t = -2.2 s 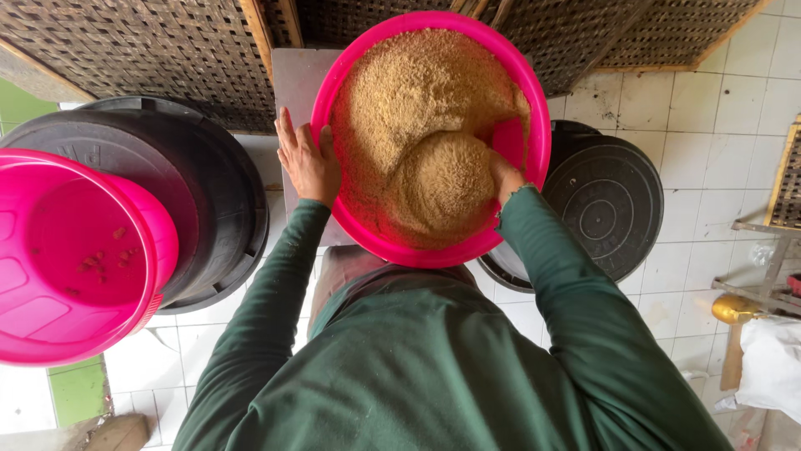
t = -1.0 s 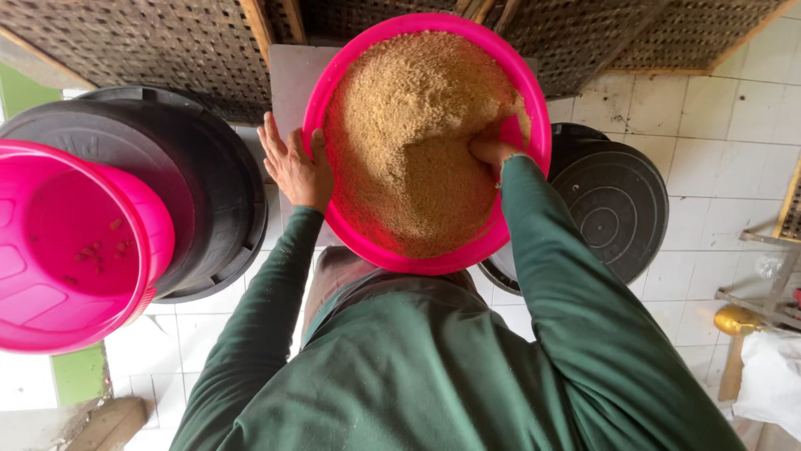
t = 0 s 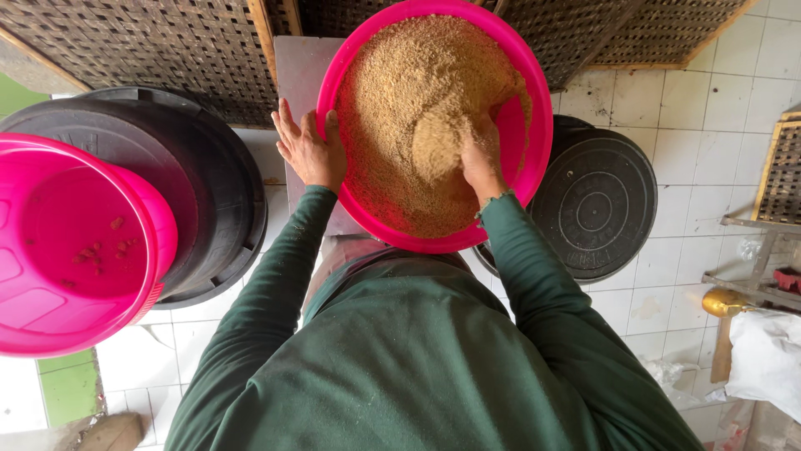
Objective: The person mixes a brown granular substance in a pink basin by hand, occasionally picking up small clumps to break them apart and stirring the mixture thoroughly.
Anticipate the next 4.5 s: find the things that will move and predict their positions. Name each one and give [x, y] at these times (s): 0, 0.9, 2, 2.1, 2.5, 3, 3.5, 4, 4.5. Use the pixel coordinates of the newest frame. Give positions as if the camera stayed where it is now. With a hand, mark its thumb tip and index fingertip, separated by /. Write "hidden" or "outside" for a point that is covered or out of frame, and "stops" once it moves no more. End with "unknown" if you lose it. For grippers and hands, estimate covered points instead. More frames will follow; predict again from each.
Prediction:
right hand: [462, 116]/[461, 113] [436, 150]/[428, 132] [472, 130]/[470, 125] [478, 126]/[476, 120] [472, 118]/[469, 107] [458, 149]/[452, 142] [498, 141]/[496, 131] [479, 148]/[475, 139] [464, 155]/[463, 151]

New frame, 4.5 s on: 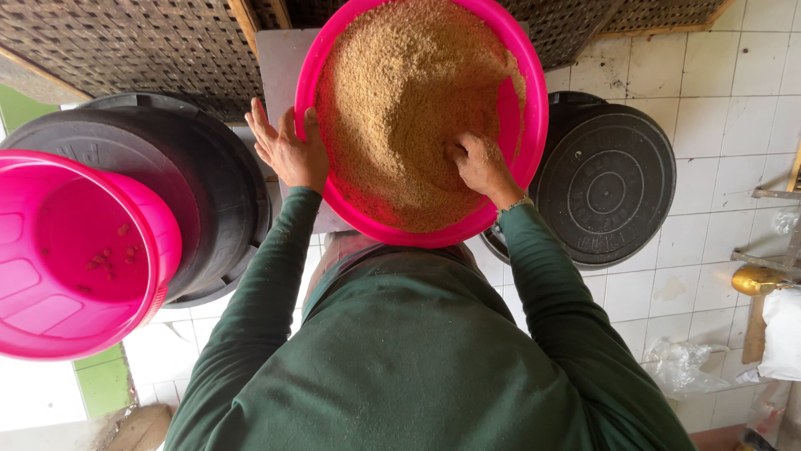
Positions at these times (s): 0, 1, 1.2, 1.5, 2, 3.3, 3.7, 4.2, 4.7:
brown granular mixture: [411, 113] [420, 109] [417, 112] [418, 114] [428, 115] [488, 132] stops
small brown clumps: hidden hidden hidden hidden hidden [438, 115] [440, 118] [447, 117] [455, 116]
left hand: [311, 110]/[293, 107] [333, 128]/[306, 112] [335, 129]/[309, 113] [335, 132]/[313, 116] [371, 123]/[357, 109] [447, 126]/[447, 108] [444, 122]/[448, 108] [450, 100]/[438, 79] [468, 122]/[472, 102]
right hand: [452, 148]/[452, 143] [462, 101]/[460, 100] [465, 108]/[468, 112] [466, 105]/[468, 106] [465, 109]/[458, 96] [462, 113]/[452, 105] [460, 124]/[460, 107] [479, 114]/[484, 107] [480, 118]/[479, 111]

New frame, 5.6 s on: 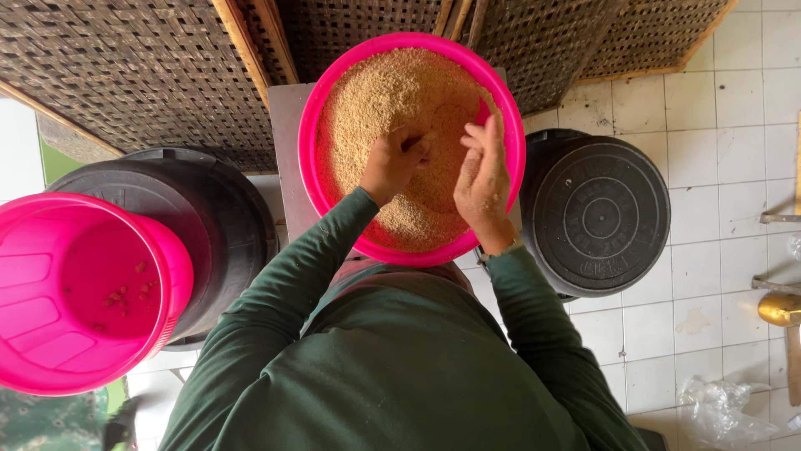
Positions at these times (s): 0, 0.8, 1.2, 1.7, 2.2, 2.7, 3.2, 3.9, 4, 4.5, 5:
small brown clumps: [418, 143] [397, 135] [402, 143] [407, 138] [402, 146] [403, 148] [438, 137] [383, 135] [382, 138] stops
left hand: [426, 142]/[431, 138] [408, 136]/[409, 127] [414, 145]/[416, 131] [415, 137]/[418, 129] [408, 144]/[412, 136] [410, 147]/[414, 136] [442, 142]/[442, 123] [396, 139]/[392, 122] [395, 140]/[392, 123] [392, 145]/[392, 130] [388, 146]/[389, 132]
right hand: [469, 157]/[479, 125] [459, 148]/[462, 149] [420, 155]/[426, 149] [453, 163]/[453, 159] [478, 144]/[476, 141] [465, 126]/[464, 123] [453, 146]/[450, 158] [447, 183]/[435, 191] [452, 178]/[439, 183] [463, 172]/[461, 169] [426, 171]/[428, 167]

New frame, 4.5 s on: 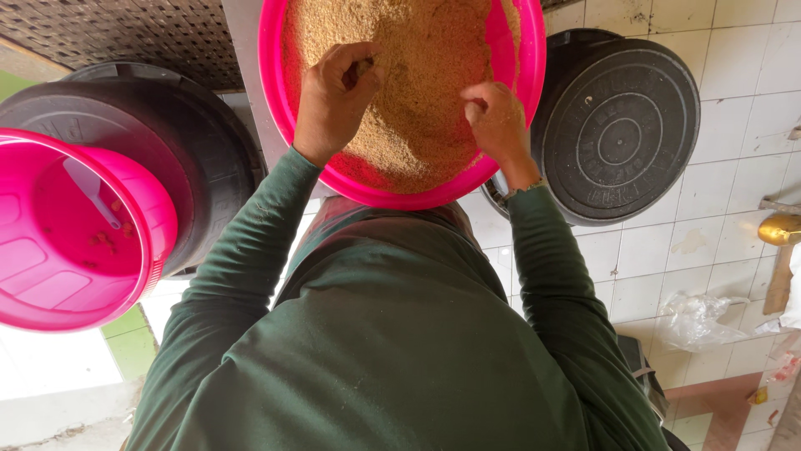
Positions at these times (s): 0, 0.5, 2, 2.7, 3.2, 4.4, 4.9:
small brown clumps: [363, 68] [360, 68] [293, 86] [244, 85] [243, 57] outside [26, 207]
left hand: [377, 72]/[376, 50] [372, 73]/[372, 53] [303, 90]/[303, 73] [244, 87]/[243, 75] [243, 66]/[245, 54] outside [27, 201]/[14, 197]
right hand: [466, 101]/[464, 97] [421, 102]/[424, 96] [485, 90]/[471, 85] [527, 248]/[523, 253] [535, 275]/[529, 295] [568, 179]/[564, 178] [589, 159]/[584, 161]

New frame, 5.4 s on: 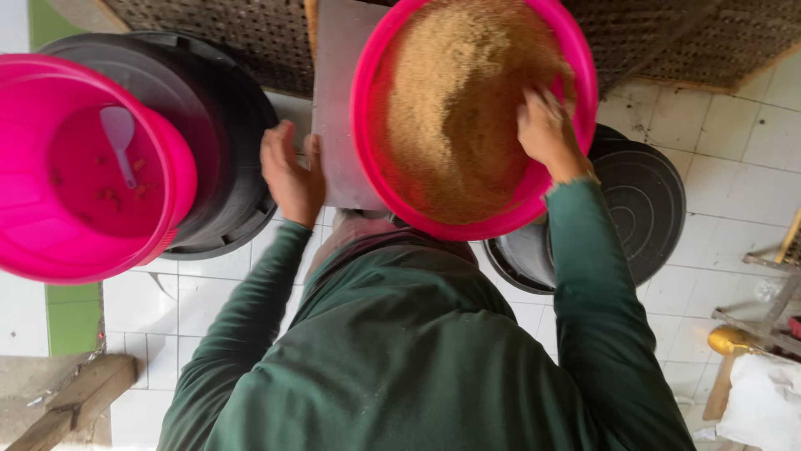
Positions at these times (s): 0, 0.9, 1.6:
left hand: [308, 139]/[290, 128] [350, 108]/[340, 116] [380, 110]/[360, 88]
right hand: [524, 109]/[526, 90] [499, 135]/[496, 129] [519, 118]/[515, 103]

